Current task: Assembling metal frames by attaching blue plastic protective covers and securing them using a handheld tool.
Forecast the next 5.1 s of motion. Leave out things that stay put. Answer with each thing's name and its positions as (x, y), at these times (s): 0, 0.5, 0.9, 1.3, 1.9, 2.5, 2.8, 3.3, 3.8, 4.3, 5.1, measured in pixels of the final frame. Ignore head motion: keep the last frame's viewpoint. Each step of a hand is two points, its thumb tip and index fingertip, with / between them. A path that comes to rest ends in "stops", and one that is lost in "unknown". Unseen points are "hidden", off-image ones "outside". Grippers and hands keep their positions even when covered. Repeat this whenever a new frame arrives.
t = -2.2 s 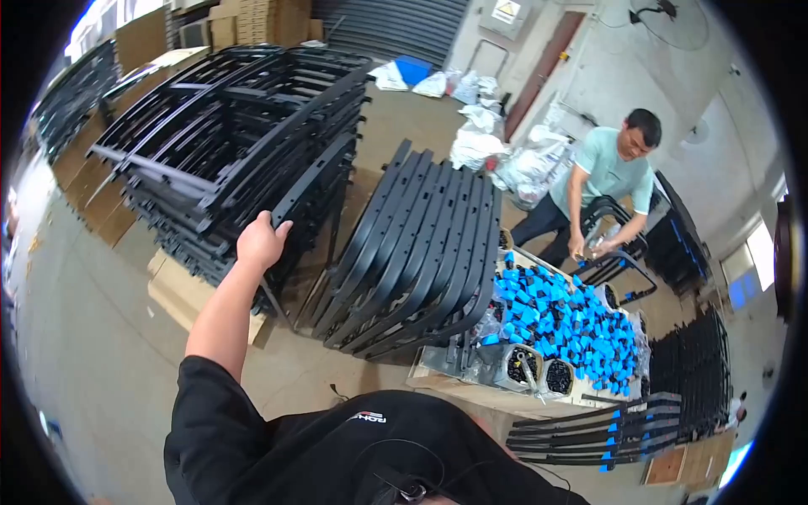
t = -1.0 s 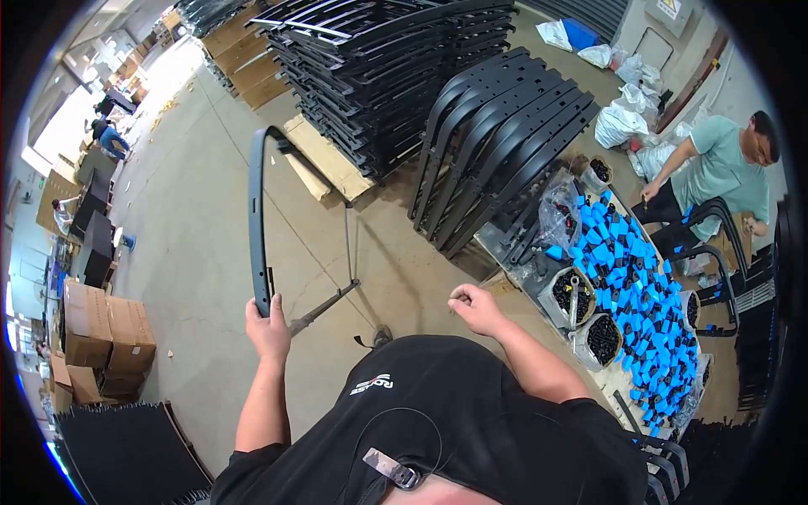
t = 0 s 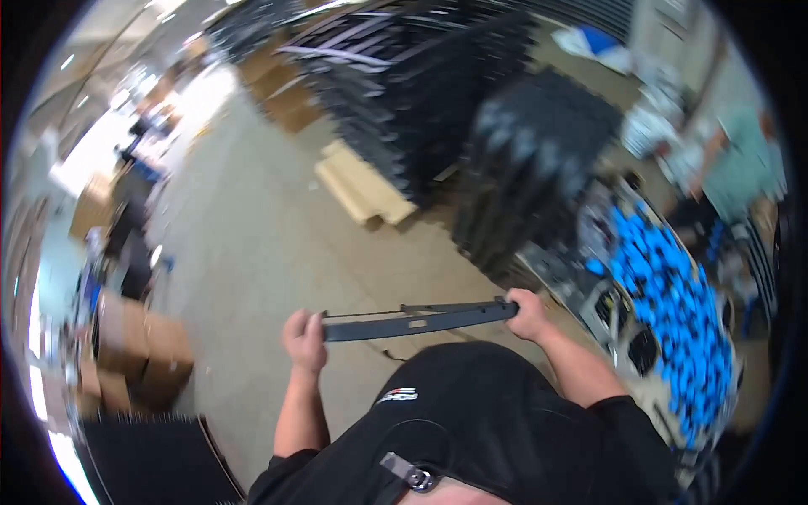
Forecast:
black U-shaped metal frame: (417, 324) (551, 330) (618, 338) (627, 311) (630, 311) (643, 328) (641, 323) (637, 311) (638, 310) (637, 310) (629, 308)
handful of small black bolts: hidden hidden hidden hidden hidden hidden hidden hidden hidden (642, 357) (603, 415)
left hand: (313, 319)/(313, 334) (471, 247)/(468, 261) (575, 250)/(569, 266) (576, 231)/(574, 246) (586, 239)/(579, 253) (643, 268)/(634, 261) (643, 276)/(627, 265) (648, 281)/(632, 271) (648, 282)/(631, 272) (648, 280)/(633, 270) (597, 320)/(602, 316)
right hand: (505, 314)/(510, 306) (622, 383)/(631, 379) (666, 396)/(674, 396) (676, 370)/(683, 372) (679, 370)/(684, 372) (626, 396)/(631, 397) (629, 346)/(631, 339) (638, 336)/(639, 331) (665, 346)/(663, 345) (653, 344)/(647, 344) (607, 409)/(605, 401)

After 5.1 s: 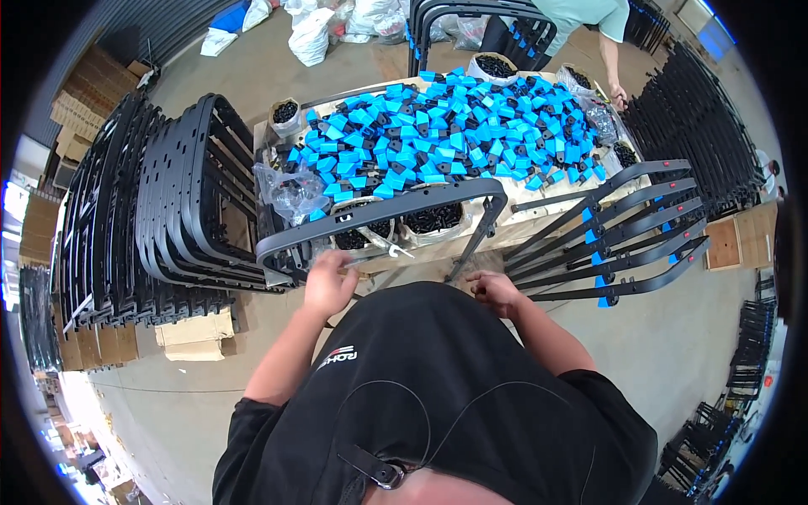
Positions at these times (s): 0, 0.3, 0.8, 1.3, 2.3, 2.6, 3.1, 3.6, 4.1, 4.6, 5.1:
black U-shaped metal frame: (372, 212) (372, 212) (372, 212) (372, 212) (372, 212) (372, 212) (384, 212) (385, 222) stops
handful of small black bolts: (478, 289) (492, 291) hidden hidden hidden (450, 261) (510, 254) hidden hidden hidden hidden
left hand: (348, 269)/(348, 260) (364, 240)/(363, 239) (367, 239)/(361, 237) (362, 241)/(360, 237) (364, 237)/(363, 228) (439, 256)/(438, 236) (373, 186)/(365, 184) (371, 188)/(362, 190) stops
right hand: (476, 282)/(466, 278) (490, 286)/(482, 282) (505, 304)/(503, 304) (503, 292)/(504, 296) (484, 275)/(486, 279) (453, 238)/(450, 253) (511, 242)/(509, 241) (490, 161)/(482, 158) (467, 150)/(492, 132) (467, 163)/(483, 144) (480, 152)/(496, 138)

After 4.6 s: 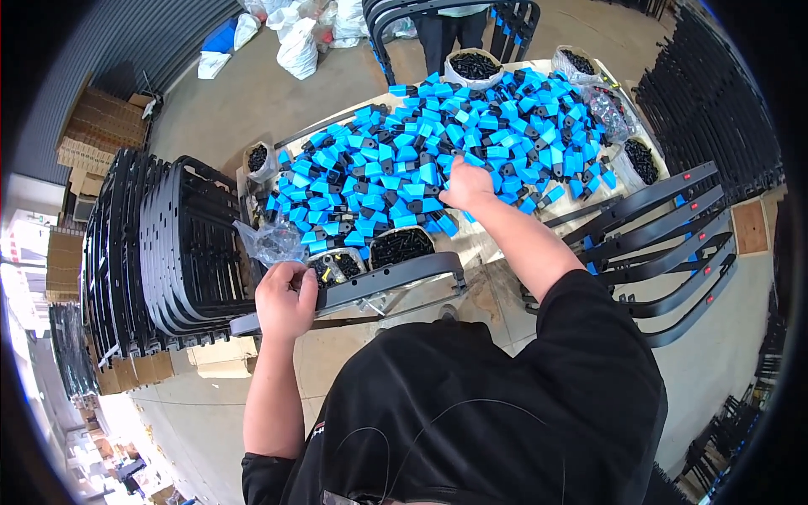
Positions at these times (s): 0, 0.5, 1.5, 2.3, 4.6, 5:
blue and black plastic cover: hidden (463, 165) (409, 349) (412, 346) (443, 315) (462, 316)
blue and black plastic cover: hidden (453, 188) (378, 338) (323, 285) (342, 299) (342, 299)
handful of small black bolts: hidden hidden hidden hidden (474, 321) (487, 300)
left hand: (310, 273)/(305, 275) (308, 275)/(303, 276) (390, 336)/(393, 330) (339, 281)/(328, 271) (462, 314)/(453, 310) (465, 309)/(467, 296)
right hand: (445, 195)/(463, 169) (456, 183)/(477, 160) (408, 340)/(404, 331) (412, 338)/(423, 359) (461, 299)/(461, 316) (476, 282)/(480, 292)

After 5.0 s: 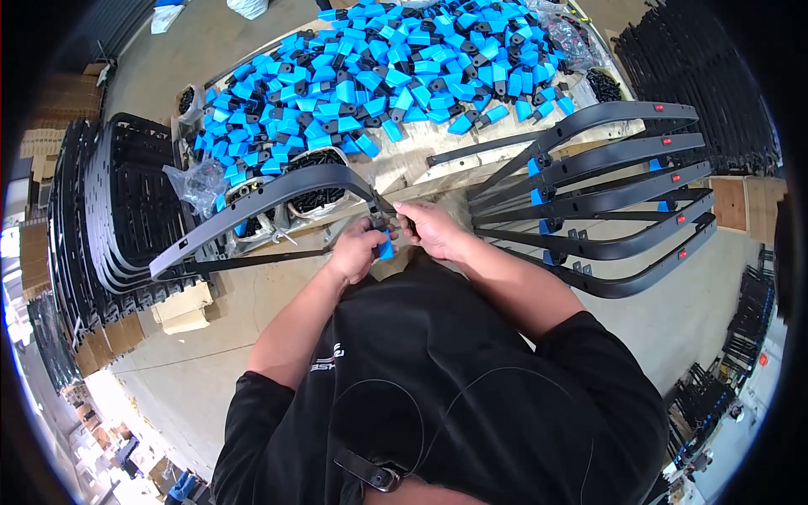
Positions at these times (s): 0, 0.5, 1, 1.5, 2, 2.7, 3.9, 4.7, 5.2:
blue and black plastic cover: (383, 244) (385, 229) (383, 224) (384, 226) (376, 215) hidden (376, 208) hidden hidden
left hand: (384, 235)/(389, 222) (385, 229)/(393, 213) (382, 225)/(389, 218) (381, 226)/(389, 222) (367, 230)/(359, 220) (390, 242)/(391, 227) (366, 222)/(365, 222) (366, 215)/(363, 213) (361, 205)/(366, 214)
right hand: (397, 205)/(401, 217) (387, 200)/(386, 207) (386, 197)/(392, 209) (379, 196)/(385, 213) (399, 184)/(386, 217) (384, 197)/(364, 219) (381, 214)/(392, 214) (379, 212)/(390, 207) (379, 212)/(388, 204)

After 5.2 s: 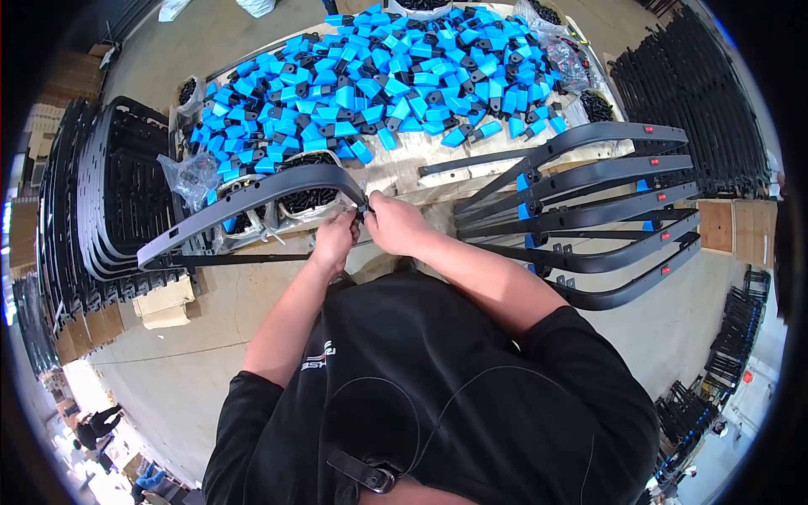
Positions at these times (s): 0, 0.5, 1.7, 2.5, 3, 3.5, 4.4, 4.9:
blue and black plastic cover: (232, 223) (232, 223) (230, 224) (213, 292) (193, 292) (209, 287) (203, 282) (199, 280)
handful of small black bolts: hidden hidden hidden (224, 287) (209, 298) hidden hidden hidden
small black bolt: hidden hidden hidden hidden hidden (203, 293) (197, 272) (199, 266)
left hand: (351, 209)/(355, 218) (353, 208)/(359, 213) (237, 207)/(231, 201) (200, 274)/(211, 274) (211, 304)/(208, 292) (205, 297)/(206, 295) (190, 273)/(195, 271) (191, 264)/(198, 262)
right hand: (368, 217)/(378, 210) (368, 216)/(376, 208) (311, 280)/(315, 285) (224, 278)/(227, 283) (214, 273)/(203, 283) (217, 278)/(225, 282) (208, 293)/(224, 279) (208, 286)/(212, 275)

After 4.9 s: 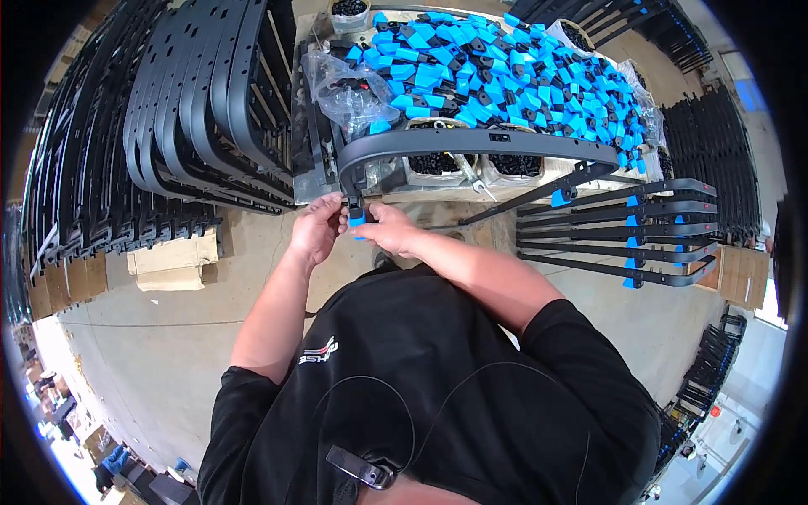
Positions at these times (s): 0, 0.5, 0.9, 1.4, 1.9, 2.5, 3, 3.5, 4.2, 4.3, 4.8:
left hand: (334, 198)/(343, 199) (356, 232)/(343, 207) (363, 236)/(357, 217) (368, 234)/(365, 219) (367, 234)/(362, 223) (348, 210)/(343, 209) (349, 208)/(341, 215) stops
right hand: (354, 232)/(353, 220) (358, 231)/(356, 225) (384, 195)/(363, 215) (377, 205)/(363, 217) (374, 222)/(364, 222) (362, 207)/(361, 204) (362, 210)/(362, 212) (361, 205)/(366, 214) (362, 205)/(365, 203) (363, 208)/(366, 201) (362, 205)/(367, 215)

